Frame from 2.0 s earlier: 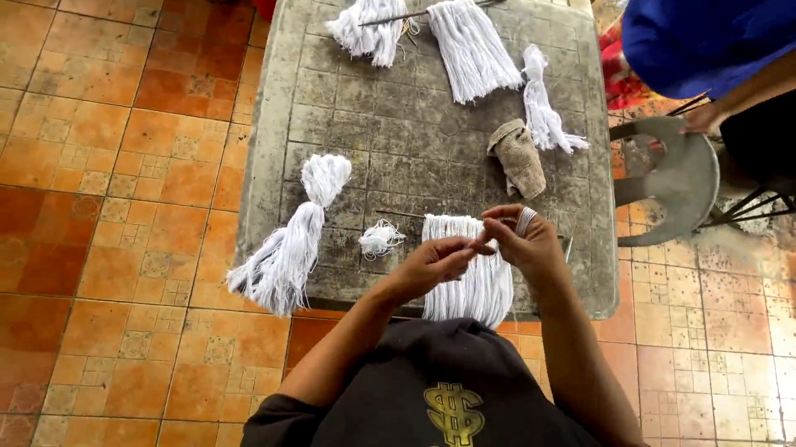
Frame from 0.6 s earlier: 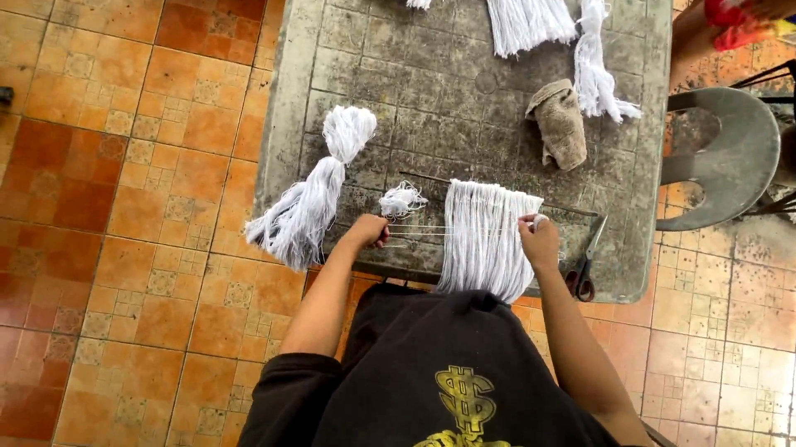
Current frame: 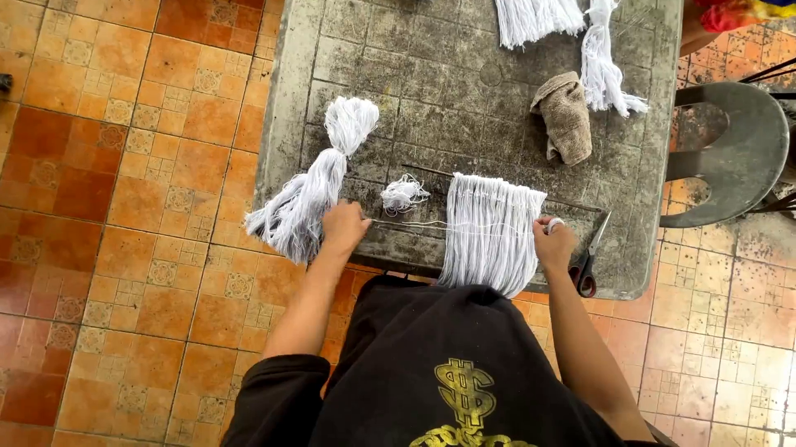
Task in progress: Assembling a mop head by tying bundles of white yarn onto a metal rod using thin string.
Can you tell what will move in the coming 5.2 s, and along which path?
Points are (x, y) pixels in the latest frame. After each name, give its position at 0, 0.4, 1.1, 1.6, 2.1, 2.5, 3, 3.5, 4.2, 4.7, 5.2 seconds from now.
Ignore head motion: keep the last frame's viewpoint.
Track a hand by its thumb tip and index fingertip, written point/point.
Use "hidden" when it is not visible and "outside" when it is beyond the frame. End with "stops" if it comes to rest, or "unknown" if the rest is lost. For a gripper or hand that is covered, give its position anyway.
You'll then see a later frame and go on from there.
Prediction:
looped bunch of white yarn strands: (551, 226) (555, 232) (552, 232) (542, 218) (473, 219) (506, 226) (503, 232) (631, 225) (615, 206) (516, 188) (556, 217)
left hand: (368, 221)/(364, 223) (406, 225)/(402, 224) (372, 219)/(367, 218) (381, 218)/(377, 204) (441, 229)/(429, 225) (476, 218)/(476, 206) (485, 219)/(484, 221) (425, 204)/(430, 212) (431, 188)/(427, 191) (466, 221)/(460, 223) (504, 225)/(506, 219)
right hand: (535, 226)/(535, 227) (539, 232)/(540, 233) (534, 235)/(535, 236) (519, 218)/(528, 212) (446, 239)/(454, 239) (472, 231)/(469, 239) (474, 239)/(474, 254) (622, 186)/(626, 198) (556, 213)/(581, 197) (476, 199)/(477, 186) (507, 235)/(507, 229)

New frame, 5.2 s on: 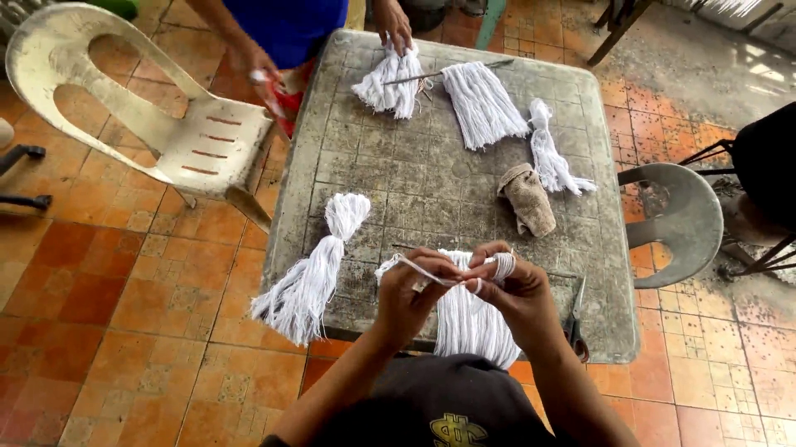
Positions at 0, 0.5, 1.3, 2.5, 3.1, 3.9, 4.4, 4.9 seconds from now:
looped bunch of white yarn strands: (498, 266) (496, 258) (493, 309) (373, 307) (273, 304) (218, 308) (192, 296) (20, 235)
left hand: (458, 274)/(460, 270) (464, 291)/(458, 285) (492, 316)/(481, 308) (340, 315)/(342, 313) (224, 294)/(232, 302) (159, 309)/(165, 316) (146, 312)/(147, 312) (7, 249)/(19, 241)
right hand: (464, 284)/(464, 279) (469, 266)/(470, 268) (489, 311)/(491, 313) (366, 310)/(358, 319) (265, 304)/(257, 311) (197, 308)/(200, 311) (171, 332)/(186, 329) (18, 224)/outside

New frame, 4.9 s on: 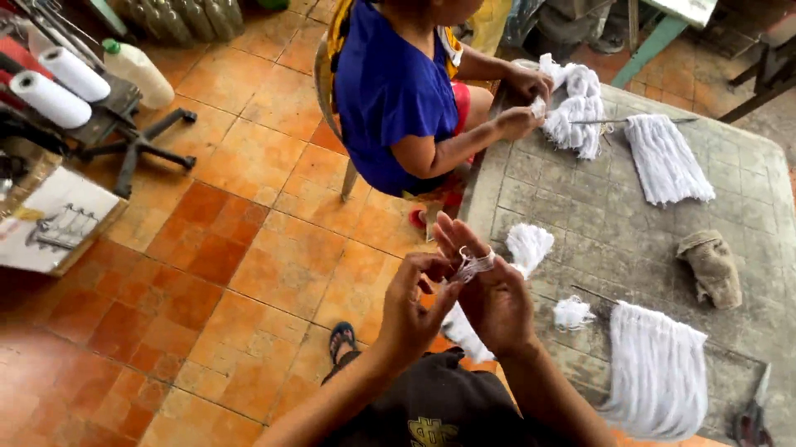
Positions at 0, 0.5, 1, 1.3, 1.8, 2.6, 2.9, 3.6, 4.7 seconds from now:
looped bunch of white yarn strands: (474, 264) (385, 210) (393, 192) (385, 156) (363, 124) hidden hidden hidden (445, 255)
left hand: (445, 271)/(446, 264) (372, 223)/(363, 207) (390, 204)/(404, 216) (375, 180)/(363, 195) (353, 152)/(340, 164) (398, 229)/(384, 249) (448, 311)/(424, 332) (355, 169)/(344, 194) (418, 251)/(396, 268)
right hand: (500, 261)/(454, 223) (397, 199)/(375, 177) (397, 177)/(364, 198) (383, 140)/(351, 159) (360, 107)/(329, 122) (429, 210)/(396, 219) (493, 301)/(462, 315) (372, 139)/(373, 168) (512, 257)/(495, 284)

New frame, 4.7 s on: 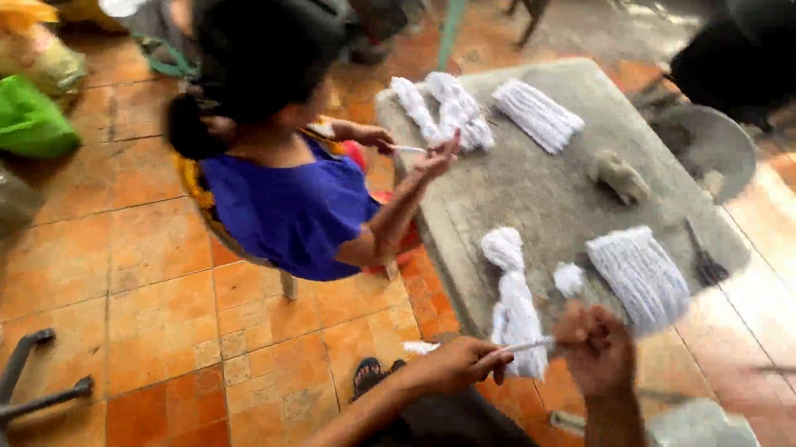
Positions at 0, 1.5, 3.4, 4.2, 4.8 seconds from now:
small tangled clump of white string: (568, 279) (693, 254) (569, 281) stops
looped bunch of white yarn strands: (535, 345) (712, 272) hidden (786, 199) (687, 252)
left hand: (511, 359)/(499, 385) (670, 264)/(664, 258) (560, 291)/(555, 284) (770, 235)/(764, 215) (750, 217)/(762, 203)
right hand: (596, 313)/(600, 345) (711, 250)/(692, 247) unknown

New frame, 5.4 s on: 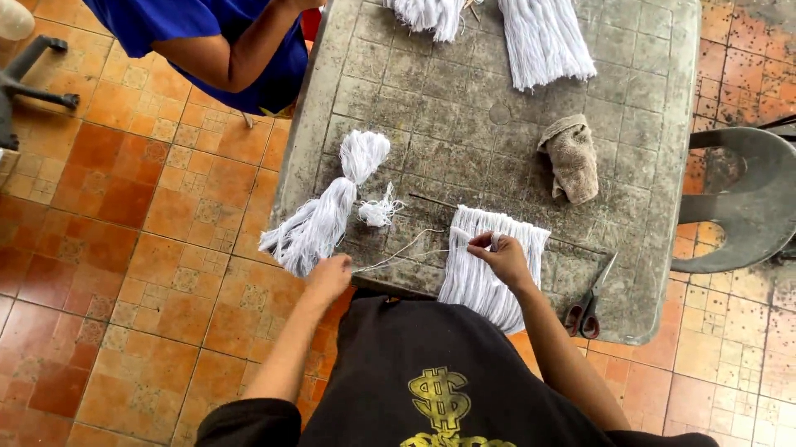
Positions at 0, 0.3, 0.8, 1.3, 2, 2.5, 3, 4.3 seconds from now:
looped bunch of white yarn strands: (493, 243) (478, 247) (499, 254) (469, 227) (452, 226) (452, 231) (581, 223) (430, 244)
left hand: (353, 273)/(358, 266) (452, 263)/(455, 242) (428, 231)/(425, 227) (437, 216)/(441, 224) (417, 237)/(413, 233) (409, 245)/(412, 238) (320, 244)/(327, 246) (380, 246)/(388, 243)
right hand: (466, 250)/(470, 245) (452, 256)/(455, 250) (486, 264)/(489, 261) (447, 226)/(443, 214) (431, 222)/(420, 220) (431, 223)/(424, 225) (554, 198)/(560, 209) (388, 255)/(393, 250)

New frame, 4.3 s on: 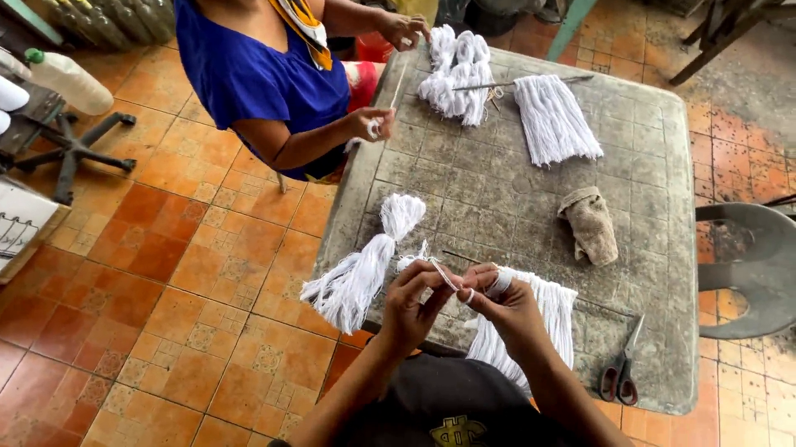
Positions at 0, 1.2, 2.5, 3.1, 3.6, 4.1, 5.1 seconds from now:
small tangled clump of white string: (412, 261) (412, 261) (412, 261) (412, 261) (412, 261) (462, 274) (448, 281)
looped bunch of white yarn strands: (496, 283) (502, 270) (496, 280) (506, 279) (558, 315) (576, 303) (573, 296)
left hand: (454, 283)/(462, 280) (470, 272)/(471, 274) (457, 269)/(456, 270) (481, 285)/(476, 283) (448, 311)/(448, 310) (457, 287)/(453, 275) (444, 285)/(441, 281)
right hand: (456, 294)/(458, 290) (479, 272)/(472, 278) (472, 290)/(471, 297) (527, 263)/(492, 242) (632, 283)/(614, 299) (559, 301)/(542, 308) (564, 285)/(560, 284)

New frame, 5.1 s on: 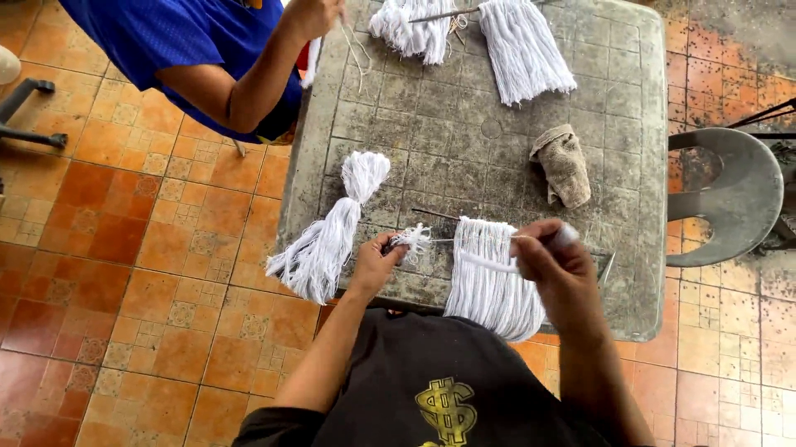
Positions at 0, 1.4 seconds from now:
small tangled clump of white string: (412, 241) (436, 266)
looped bunch of white yarn strands: (535, 255) (514, 247)
left hand: (407, 245)/(405, 242) (450, 230)/(450, 248)
right hand: (525, 244)/(521, 242) (475, 255)/(475, 262)

